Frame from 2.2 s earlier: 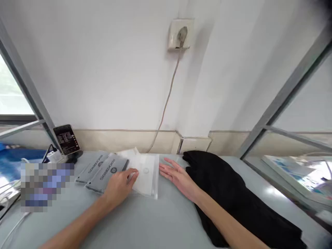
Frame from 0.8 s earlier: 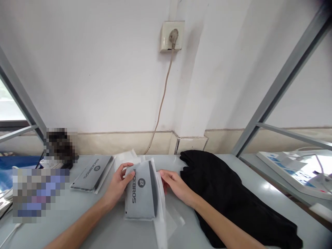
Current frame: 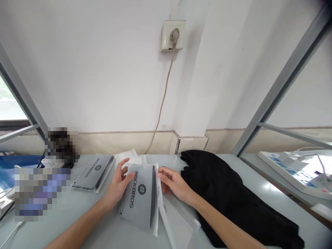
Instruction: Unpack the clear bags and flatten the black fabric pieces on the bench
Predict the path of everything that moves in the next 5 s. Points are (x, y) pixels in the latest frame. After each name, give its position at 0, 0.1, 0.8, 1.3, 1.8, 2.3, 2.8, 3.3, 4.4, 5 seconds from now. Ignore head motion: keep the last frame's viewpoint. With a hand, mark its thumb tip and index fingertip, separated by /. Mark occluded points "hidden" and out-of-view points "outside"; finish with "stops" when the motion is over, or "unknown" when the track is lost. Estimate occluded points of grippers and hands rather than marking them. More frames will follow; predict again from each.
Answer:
clear ROCKBROS zip bag: (140, 197) (141, 198) (125, 180) (155, 205) (158, 220) (158, 223) (158, 229) (154, 223) (145, 210) (148, 179)
clear ROCKBROS zip bag: (177, 220) (179, 220) (156, 213) (160, 221) stops
black fabric balaclava: (140, 197) (141, 198) (125, 180) (155, 205) (158, 220) (159, 224) (158, 229) (154, 224) (145, 210) (148, 181)
left hand: (136, 170)/(130, 159) (137, 172)/(133, 160) (122, 164)/(121, 157) (136, 172)/(136, 178) (147, 189)/(149, 193) (148, 188)/(149, 200) (151, 192)/(149, 205) (144, 182)/(136, 193) (137, 172)/(132, 182) (139, 174)/(145, 172)
right hand: (157, 173)/(158, 179) (157, 174)/(161, 181) (154, 185)/(147, 184) (157, 176)/(155, 182) (155, 187)/(155, 196) (152, 186)/(153, 192) (149, 189)/(154, 196) (151, 190)/(157, 196) (153, 198)/(152, 198) (158, 173)/(158, 177)

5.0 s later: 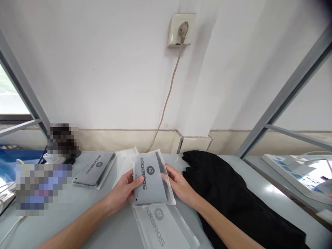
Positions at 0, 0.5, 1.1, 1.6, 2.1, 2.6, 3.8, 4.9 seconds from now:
clear ROCKBROS zip bag: (151, 178) (147, 173) (147, 181) (132, 169) (130, 167) (130, 169) (130, 167) hidden
clear ROCKBROS zip bag: (165, 225) (165, 225) (165, 225) (165, 225) (165, 225) (165, 225) (165, 222) (133, 172)
black fabric balaclava: (151, 180) (158, 168) (159, 177) (167, 162) (167, 176) (168, 178) stops
left hand: (142, 173)/(148, 171) (141, 171)/(143, 167) (144, 174)/(145, 170) (128, 165)/(124, 160) (123, 171)/(114, 154) (124, 176)/(118, 155) (146, 194)/(148, 187) (138, 178)/(136, 174)
right hand: (161, 172)/(161, 176) (164, 167)/(164, 171) (161, 174)/(156, 176) (177, 158)/(175, 150) (174, 161)/(171, 154) (172, 162)/(169, 158) (172, 162)/(169, 158) (170, 162)/(166, 158)

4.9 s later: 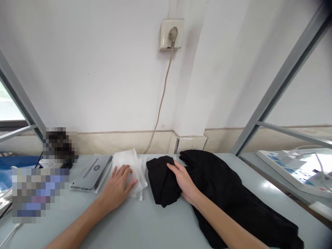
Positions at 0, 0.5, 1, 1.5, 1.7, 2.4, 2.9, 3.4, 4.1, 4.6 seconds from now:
clear ROCKBROS zip bag: (130, 174) (126, 173) (121, 173) (120, 173) (116, 173) stops
black fabric balaclava: (163, 180) (158, 188) (154, 196) (156, 206) (154, 207) (152, 208) (151, 211) (150, 209) (150, 206) (145, 192)
left hand: (135, 180)/(133, 176) (138, 182)/(139, 168) (133, 179)/(136, 168) (135, 177)/(135, 167) (135, 176)/(136, 167) (136, 179)/(139, 171) (141, 196)/(151, 185) (139, 184)/(147, 173) (134, 176)/(139, 164) (118, 165)/(116, 154)
right hand: (166, 163)/(162, 159) (159, 169)/(153, 165) (151, 204)/(154, 193) (164, 165)/(165, 173) (166, 166)/(163, 164) (154, 182)/(155, 189) (151, 183)/(151, 189) (154, 177)/(155, 184) (154, 175)/(153, 179) (159, 173)/(172, 185)

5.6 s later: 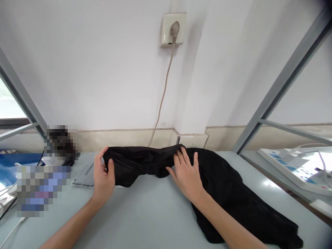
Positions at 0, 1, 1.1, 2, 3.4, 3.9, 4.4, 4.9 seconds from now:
black fabric balaclava: (143, 163) (146, 163) (146, 168) (150, 177) (154, 166) (155, 164) (148, 169) (146, 185)
left hand: (112, 158)/(107, 147) (113, 158)/(115, 161) (117, 159)/(115, 163) (127, 169)/(128, 170) (124, 172)/(129, 168) (125, 167)/(127, 165) (112, 163)/(112, 162) (121, 160)/(118, 156)
right hand: (170, 164)/(171, 157) (180, 158)/(176, 155) (181, 159)/(174, 153) (169, 171)/(163, 165) (174, 164)/(173, 150) (174, 158)/(182, 145) (174, 163)/(167, 160) (171, 160)/(170, 156)

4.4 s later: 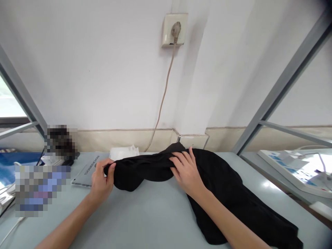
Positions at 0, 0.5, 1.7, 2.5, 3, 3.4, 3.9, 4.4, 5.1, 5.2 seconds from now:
clear ROCKBROS zip bag: (123, 153) (123, 153) (123, 153) (118, 177) (116, 184) (114, 191) stops
black fabric balaclava: (148, 169) (146, 185) (147, 199) (158, 212) (158, 211) (160, 215) (156, 209) (156, 208) (160, 186) (162, 185)
left hand: (113, 163)/(112, 162) (122, 159)/(118, 155) (139, 184)/(142, 192) (137, 180)/(141, 177) (136, 180)/(141, 177) (134, 179)/(140, 165) (122, 169)/(126, 158) (126, 169)/(129, 165) (123, 166)/(124, 161) (125, 168)/(126, 163)
right hand: (174, 163)/(168, 160) (172, 160)/(170, 156) (176, 160)/(174, 157) (161, 178)/(159, 169) (165, 165)/(168, 155) (163, 177)/(163, 180) (169, 162)/(171, 161) (158, 190)/(157, 181) (172, 158)/(169, 161) (172, 159)/(170, 162)

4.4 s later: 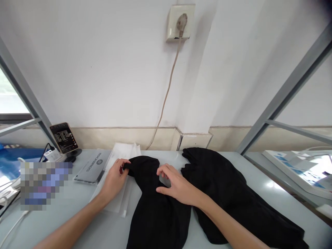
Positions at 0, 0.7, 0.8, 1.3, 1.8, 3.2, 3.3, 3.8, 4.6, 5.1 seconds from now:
black fabric balaclava: (157, 206) (162, 185) (164, 183) (160, 190) (154, 185) (145, 181) (146, 182) (148, 201) (155, 203) (159, 203)
left hand: (127, 167)/(130, 163) (124, 164)/(125, 159) (127, 166)/(128, 161) (127, 164)/(126, 159) (120, 156)/(120, 155) (106, 155)/(106, 153) (105, 156)/(104, 154) (137, 181)/(140, 181) (147, 197)/(149, 206) (136, 175)/(141, 172)
right hand: (159, 189)/(159, 179) (174, 157)/(171, 160) (174, 158)/(172, 161) (165, 175)/(162, 173) (162, 179)/(164, 172) (162, 182)/(159, 184) (163, 182)/(162, 184) (161, 177)/(161, 174) (164, 174)/(170, 179) (170, 176)/(161, 168)

